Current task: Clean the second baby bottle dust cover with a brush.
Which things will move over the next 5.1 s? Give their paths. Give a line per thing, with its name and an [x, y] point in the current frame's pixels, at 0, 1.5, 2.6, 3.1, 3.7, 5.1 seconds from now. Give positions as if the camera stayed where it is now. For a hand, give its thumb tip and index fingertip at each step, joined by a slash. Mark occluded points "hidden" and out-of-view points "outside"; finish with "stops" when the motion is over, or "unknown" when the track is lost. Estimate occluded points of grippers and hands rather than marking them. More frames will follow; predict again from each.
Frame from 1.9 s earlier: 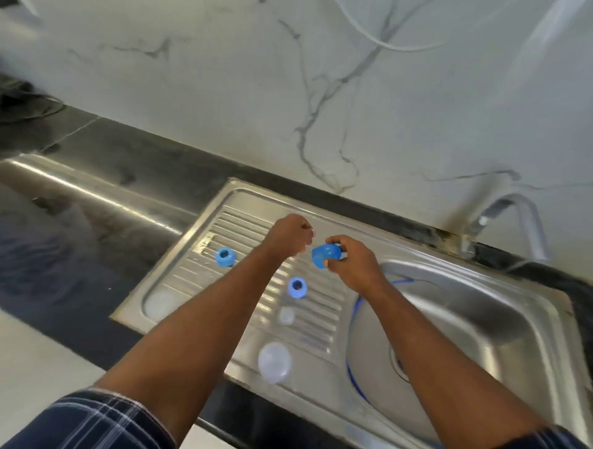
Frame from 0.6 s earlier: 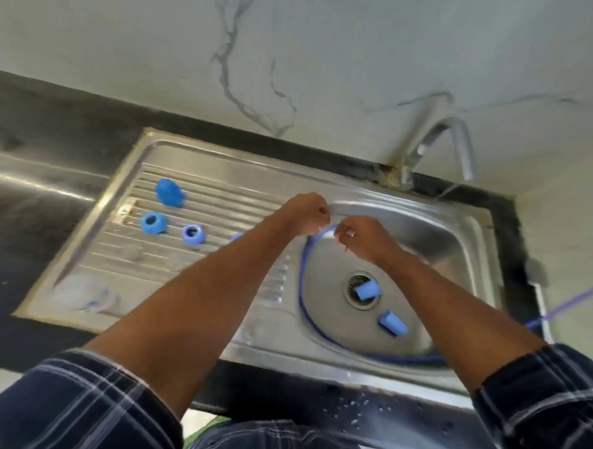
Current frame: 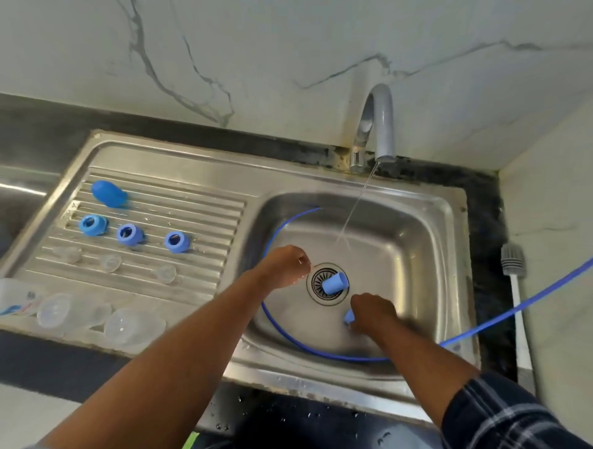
light blue cylindrical bottle dust cover: [350, 317] [350, 203] [360, 199] [356, 181] [350, 195] [354, 198]
left hand: [303, 270]/[306, 274] [353, 205]/[353, 210] [332, 208]/[335, 209] [328, 219]/[326, 203] [329, 204]/[333, 207] [340, 197]/[348, 194]
right hand: [351, 319]/[356, 310] [362, 214]/[359, 197] [349, 210]/[359, 198] [354, 196]/[359, 180] [350, 209]/[351, 185] [351, 218]/[361, 198]

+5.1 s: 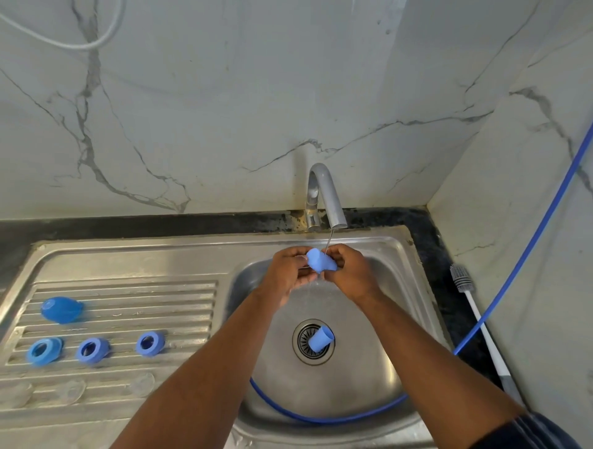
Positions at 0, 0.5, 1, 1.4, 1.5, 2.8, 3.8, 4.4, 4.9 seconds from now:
light blue cylindrical bottle dust cover: [321, 261] [328, 300] [395, 352] [402, 363] [405, 366] [332, 288] [324, 296] [328, 289] [321, 284]
white and grey bottle brush: [485, 332] [485, 332] [485, 332] [488, 352] [484, 351] [391, 383] [387, 369] [385, 362] [373, 362]
left hand: [306, 258]/[313, 254] [331, 305]/[328, 301] [401, 347]/[400, 339] [404, 357]/[405, 351] [405, 359]/[400, 356] [323, 279]/[341, 287] [319, 287]/[335, 291] [326, 281]/[338, 284] [322, 275]/[334, 279]
right hand: [321, 275]/[325, 255] [332, 312]/[330, 292] [490, 353]/[484, 351] [509, 386]/[507, 382] [508, 384]/[505, 381] [395, 446]/[398, 437] [407, 432]/[410, 425] [404, 415]/[407, 416] [396, 417]/[397, 412]

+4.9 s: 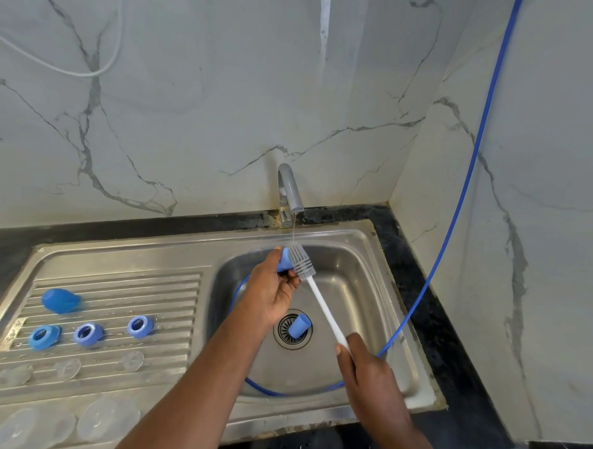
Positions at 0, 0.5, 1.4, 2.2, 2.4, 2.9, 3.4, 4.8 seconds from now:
light blue cylindrical bottle dust cover: [285, 259] [269, 256] [243, 273] [233, 269] [237, 275] [235, 263] [252, 268] [252, 268]
white and grey bottle brush: [334, 326] [334, 312] [291, 312] [282, 316] [283, 313] [289, 315] [293, 303] [292, 304]
left hand: [285, 251]/[296, 255] [258, 245]/[277, 251] [232, 256]/[245, 253] [224, 254]/[239, 255] [227, 259]/[240, 260] [225, 250]/[239, 250] [243, 235]/[260, 244] [230, 248]/[255, 247]
right hand: [340, 352]/[346, 355] [343, 339]/[349, 347] [296, 333]/[302, 331] [288, 338]/[295, 335] [287, 334]/[293, 334] [298, 341]/[305, 336] [298, 331]/[300, 335] [296, 331]/[299, 330]

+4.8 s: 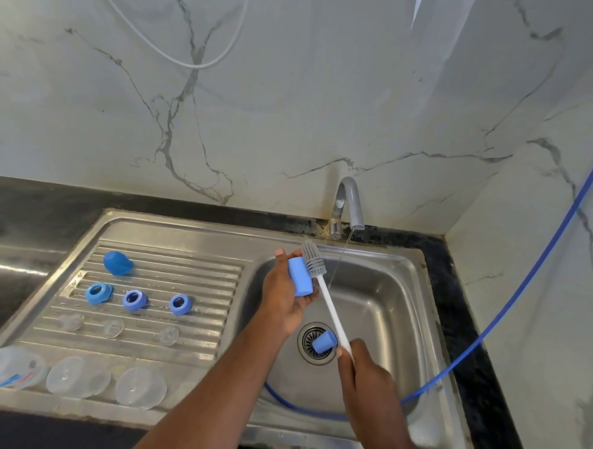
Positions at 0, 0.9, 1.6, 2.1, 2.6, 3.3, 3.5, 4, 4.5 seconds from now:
light blue cylindrical bottle dust cover: [300, 276] [290, 266] [285, 272] [304, 277] [296, 269] [297, 266] [306, 273] [290, 274] [279, 272]
white and grey bottle brush: [337, 324] [331, 344] [328, 341] [340, 325] [336, 339] [336, 339] [343, 323] [353, 331] [343, 327]
left hand: [283, 251]/[306, 256] [276, 246]/[291, 247] [281, 260]/[294, 261] [299, 246]/[313, 257] [281, 245]/[307, 257] [287, 239]/[310, 251] [290, 245]/[314, 256] [288, 251]/[295, 261] [299, 263]/[285, 250]
right hand: [336, 353]/[340, 353] [333, 367]/[350, 363] [330, 369]/[346, 365] [340, 353]/[347, 361] [338, 369]/[349, 367] [339, 368]/[354, 368] [341, 354]/[348, 363] [353, 356]/[354, 354] [349, 354]/[348, 334]

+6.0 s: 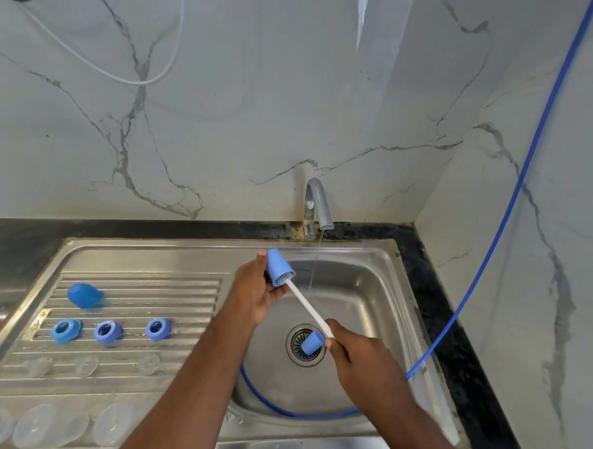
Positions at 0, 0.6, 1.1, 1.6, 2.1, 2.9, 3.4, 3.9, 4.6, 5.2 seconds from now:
light blue cylindrical bottle dust cover: [279, 267] [279, 275] [277, 274] [275, 281] [270, 270] [278, 267] [279, 266] [281, 265] [271, 275] [411, 369]
white and grey bottle brush: [322, 324] [325, 332] [321, 331] [321, 342] [320, 341] [317, 339] [326, 336] [336, 347] [364, 352] outside
left hand: [264, 250]/[279, 261] [269, 259]/[281, 269] [261, 258]/[276, 269] [261, 258]/[279, 270] [251, 247]/[277, 258] [274, 241]/[282, 255] [271, 244]/[285, 256] [272, 242]/[291, 252] [272, 257]/[273, 263] [420, 355]/[420, 367]
right hand: [331, 338]/[327, 330] [335, 343]/[328, 332] [328, 344]/[321, 337] [329, 349]/[316, 346] [321, 339]/[304, 339] [322, 335]/[305, 321] [330, 334]/[316, 310] [334, 345]/[304, 335] [370, 367]/[373, 352] outside

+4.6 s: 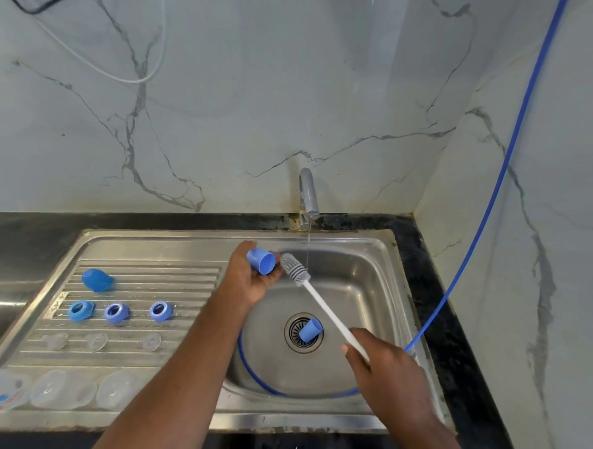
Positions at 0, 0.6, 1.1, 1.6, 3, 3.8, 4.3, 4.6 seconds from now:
light blue cylindrical bottle dust cover: [261, 260] [395, 351] [359, 339] [348, 323] [306, 249] stops
white and grey bottle brush: [345, 331] [473, 434] [454, 353] [457, 336] stops
left hand: [261, 243]/[265, 249] [403, 337]/[405, 349] [367, 330]/[363, 336] [349, 314]/[348, 321] [304, 244]/[308, 241] [304, 241]/[306, 246] [301, 238]/[301, 232] [296, 243]/[300, 246]
right hand: [345, 343]/[350, 329] [473, 448]/outside [454, 368]/[457, 359] [428, 343]/[426, 343] [305, 256]/[305, 240] [313, 250]/[313, 241] [311, 243]/[308, 244] [312, 262]/[311, 241]

